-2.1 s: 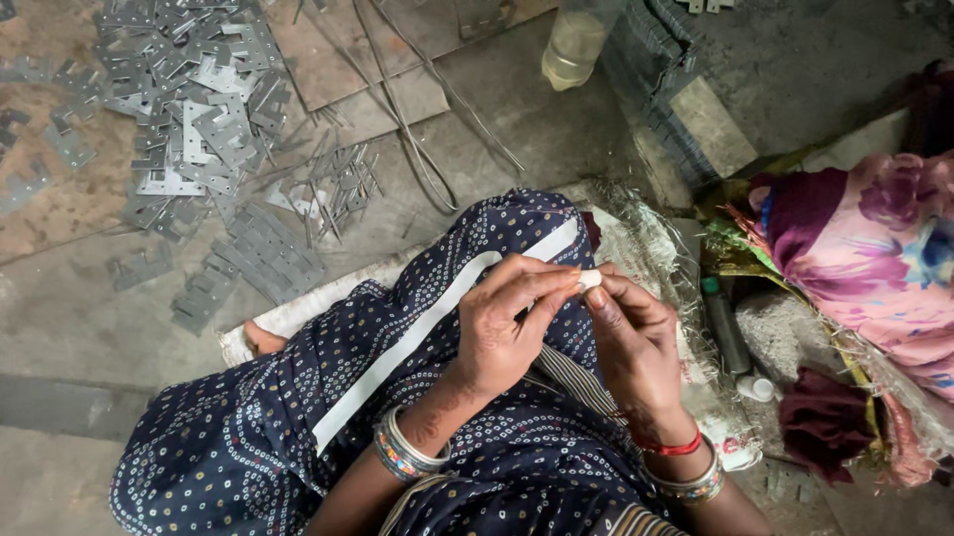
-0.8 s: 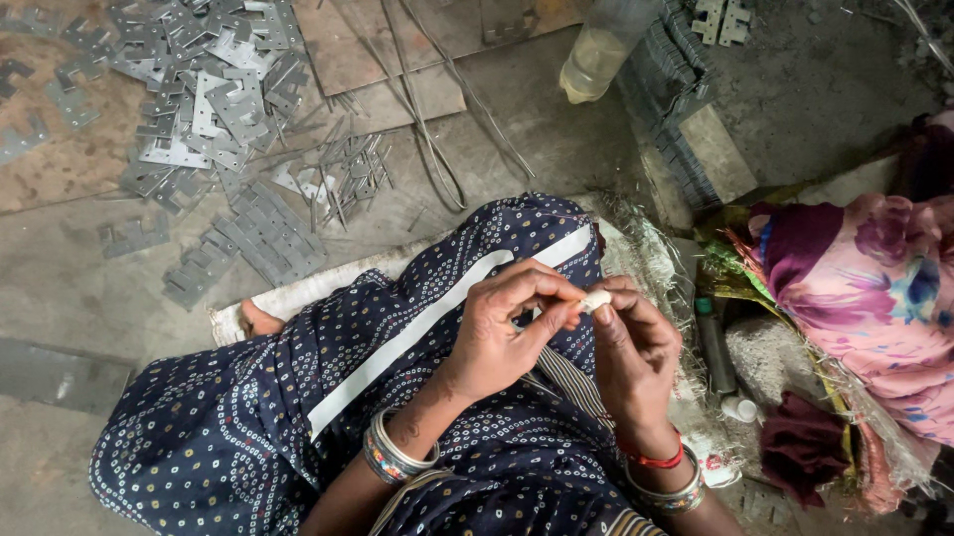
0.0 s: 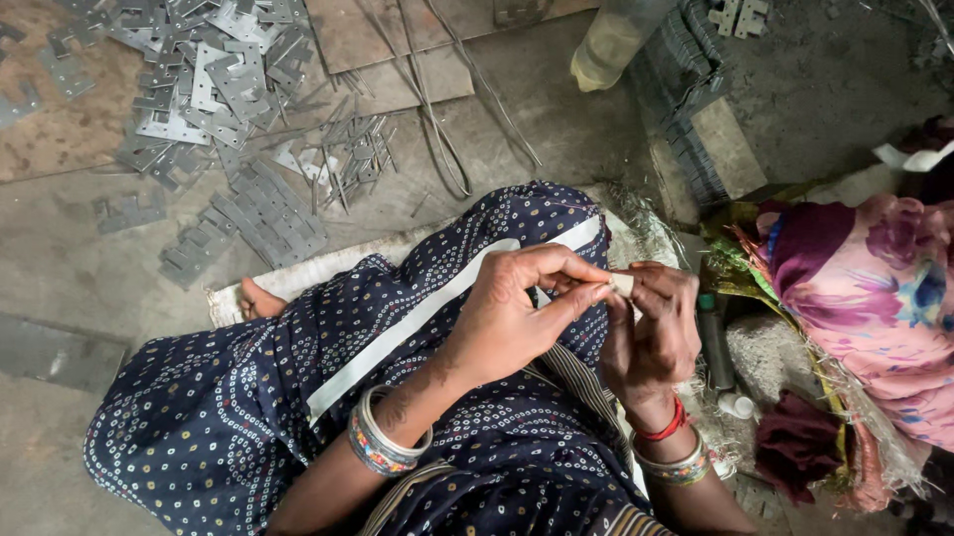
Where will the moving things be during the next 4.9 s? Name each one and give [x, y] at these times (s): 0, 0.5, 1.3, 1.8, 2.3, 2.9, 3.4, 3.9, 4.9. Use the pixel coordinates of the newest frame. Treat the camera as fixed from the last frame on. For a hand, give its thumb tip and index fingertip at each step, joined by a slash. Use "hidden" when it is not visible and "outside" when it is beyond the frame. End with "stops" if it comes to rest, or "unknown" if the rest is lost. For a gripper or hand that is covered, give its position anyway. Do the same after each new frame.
white cloth strip: [575, 235] [591, 238] [608, 273] [652, 279] [656, 281] [669, 290] [649, 285] [631, 283] [625, 328]
piece of masking tape: [620, 283] [692, 256] [635, 273] hidden hidden hidden hidden hidden hidden
left hand: [600, 294]/[605, 281] [590, 246]/[587, 238] [624, 254]/[621, 250] [665, 273]/[667, 270] [671, 267]/[665, 265] [660, 324]/[708, 287] [647, 317]/[681, 292] [648, 310]/[664, 265] [641, 312]/[651, 268]
right hand: [608, 286]/[626, 279] [697, 264]/[687, 258] [633, 282]/[627, 283] [640, 291]/[636, 291] [643, 294]/[642, 290] [649, 304]/[640, 293] [662, 305]/[641, 288] [645, 289]/[629, 282] [653, 325]/[645, 291]

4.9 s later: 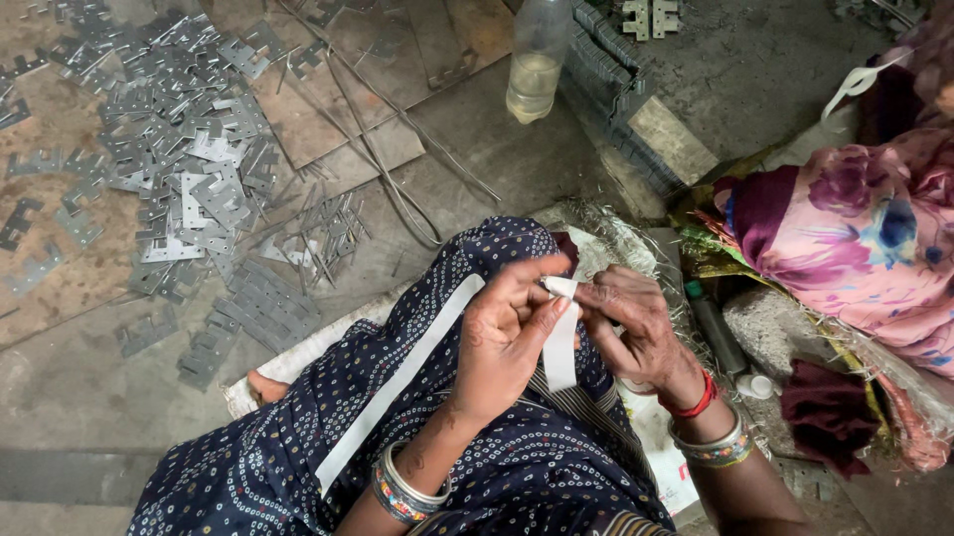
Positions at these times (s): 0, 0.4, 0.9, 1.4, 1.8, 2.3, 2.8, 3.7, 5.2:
white cloth strip: [560, 325] [577, 325] [581, 337] [588, 332] [555, 315] [600, 292] [566, 293] [511, 280] [512, 328]
left hand: [563, 307]/[564, 263] [558, 323]/[588, 295] [569, 338]/[589, 306] [583, 324]/[584, 301] [548, 292]/[556, 303] [574, 310]/[580, 288] [544, 336]/[569, 336] [531, 295]/[535, 289] [508, 336]/[527, 316]
right hand: [592, 314]/[569, 285] [599, 310]/[589, 293] [605, 330]/[594, 319] [599, 323]/[594, 308] [582, 326]/[574, 328] [631, 291]/[619, 308] [607, 286]/[607, 272] [557, 295]/[543, 312] [556, 323]/[559, 346]

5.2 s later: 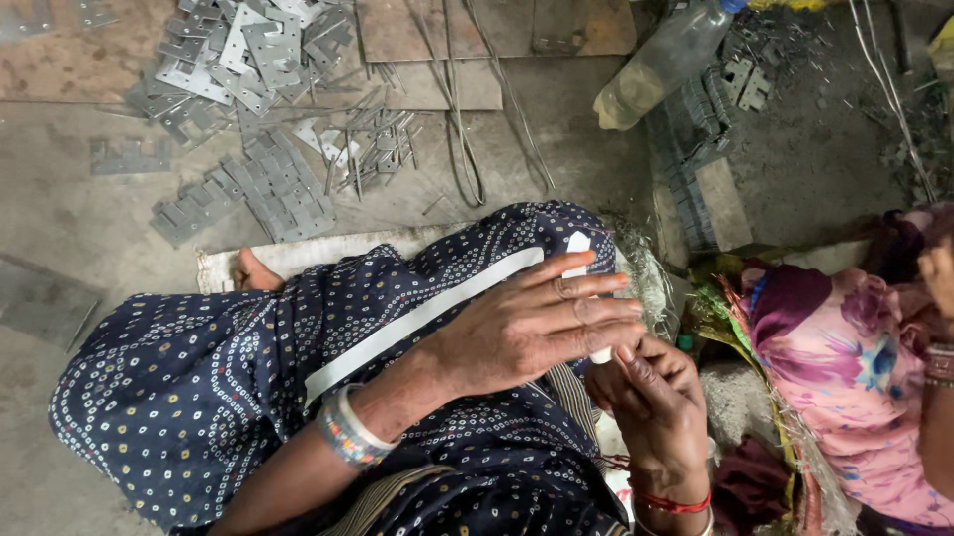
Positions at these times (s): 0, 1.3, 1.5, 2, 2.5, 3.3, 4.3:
white cloth strip: [593, 335] [615, 285] [618, 284] [608, 281] [601, 274] [613, 248] [651, 238]
short white cloth strip: hidden hidden hidden hidden hidden [480, 244] [551, 280]
left hand: [592, 341]/[638, 333] [591, 303]/[595, 272] [584, 296]/[586, 287] [587, 305]/[590, 281] [584, 313]/[588, 280] [447, 222]/[457, 229] [548, 260]/[551, 237]
right hand: [632, 349]/[623, 371] [647, 316]/[610, 281] [650, 315]/[617, 285] [606, 319]/[607, 275] [595, 336]/[600, 270] [638, 337]/[622, 254] [558, 322]/[645, 232]

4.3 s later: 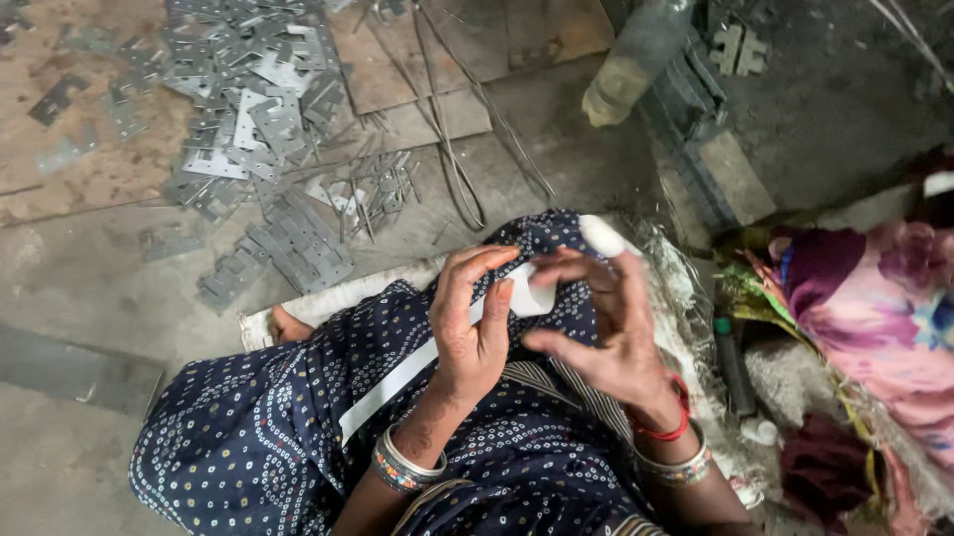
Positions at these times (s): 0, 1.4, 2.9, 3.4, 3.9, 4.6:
white cloth strip: [601, 235] hidden [810, 325] hidden hidden [787, 312]
short white cloth strip: [529, 290] [616, 287] stops
tape roll with red core: hidden [692, 375] [775, 343] [721, 314] [703, 312] [778, 394]
left hand: [507, 277]/[506, 255] [588, 293]/[617, 270] [777, 325]/[777, 318] [719, 283]/[699, 285] [707, 283]/[706, 279] [766, 354]/[789, 344]
right hand: [532, 333]/[592, 231] [755, 346]/[791, 328] [758, 344]/[804, 329] [710, 310]/[750, 308] [704, 311]/[737, 310] [789, 349]/[791, 317]

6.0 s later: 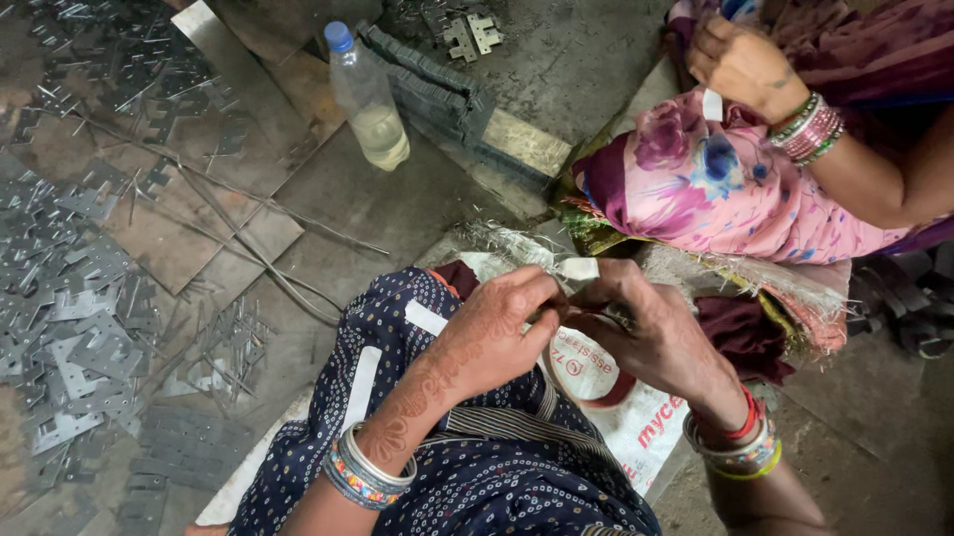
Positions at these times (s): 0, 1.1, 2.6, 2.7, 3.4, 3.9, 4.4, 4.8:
white cloth strip: [578, 270] [556, 284] [509, 261] [502, 264] [525, 269] [519, 273] [518, 265] [509, 262]
tape roll with red core: [590, 365] [554, 377] stops
piece of masking tape: hidden [473, 284] [475, 315] [472, 320] [470, 314] [464, 326] [470, 324] [471, 341]
left hand: [557, 316]/[555, 303] [461, 250]/[470, 250] [453, 322]/[466, 286] [448, 327]/[468, 290] [478, 339]/[452, 282] [466, 355]/[462, 341] [478, 352]/[472, 340] [481, 369]/[448, 346]
right hand: [576, 328]/[582, 276] [546, 317]/[549, 294] [509, 309]/[509, 260] [508, 313]/[503, 264] [503, 310]/[522, 270] [500, 325]/[517, 277] [501, 316]/[516, 269] [508, 314]/[508, 264]

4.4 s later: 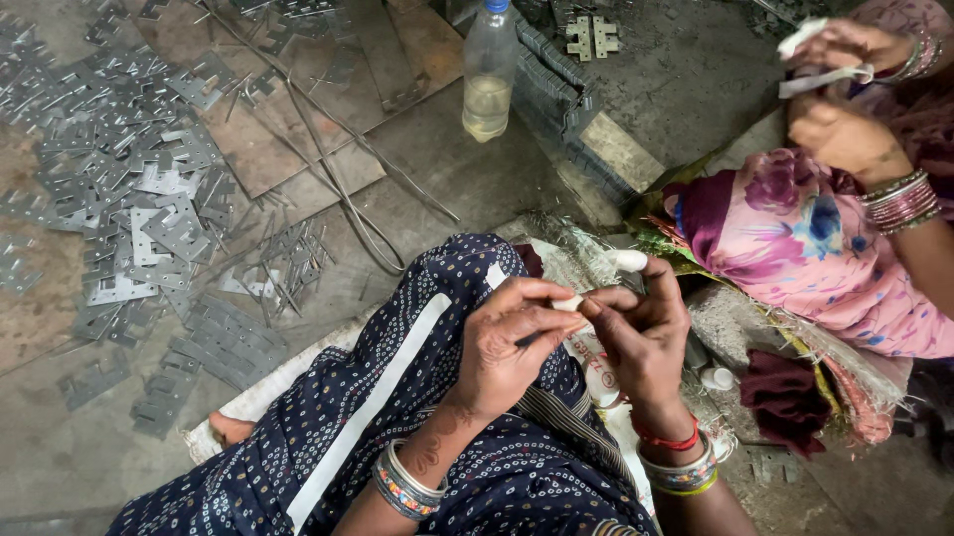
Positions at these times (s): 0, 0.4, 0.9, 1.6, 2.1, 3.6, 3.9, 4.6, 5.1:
white cloth strip: [629, 261] [624, 255] [613, 264] [624, 267] [639, 286] [621, 246] [621, 250] [589, 279] [583, 284]
short white cloth strip: [496, 277] [496, 277] [496, 277] [496, 277] [496, 277] [496, 277] [519, 283] [563, 284] [541, 278]
piece of masking tape: [568, 302] [570, 318] [579, 318] [575, 309] [582, 322] [572, 266] [570, 269] [550, 307] [533, 316]
left hand: [575, 330]/[576, 316] [578, 346]/[555, 314] [556, 320]/[553, 288] [562, 324]/[576, 295] [571, 349]/[585, 299] [534, 324]/[517, 299] [533, 307]/[530, 301] [553, 294]/[547, 291] [536, 281]/[533, 281]
right hand: [596, 305]/[624, 265] [609, 304]/[620, 257] [603, 297]/[607, 269] [595, 311]/[616, 266] [606, 318]/[637, 292] [586, 268]/[618, 250] [582, 271]/[612, 256] [564, 311]/[590, 285] [560, 316]/[588, 286]

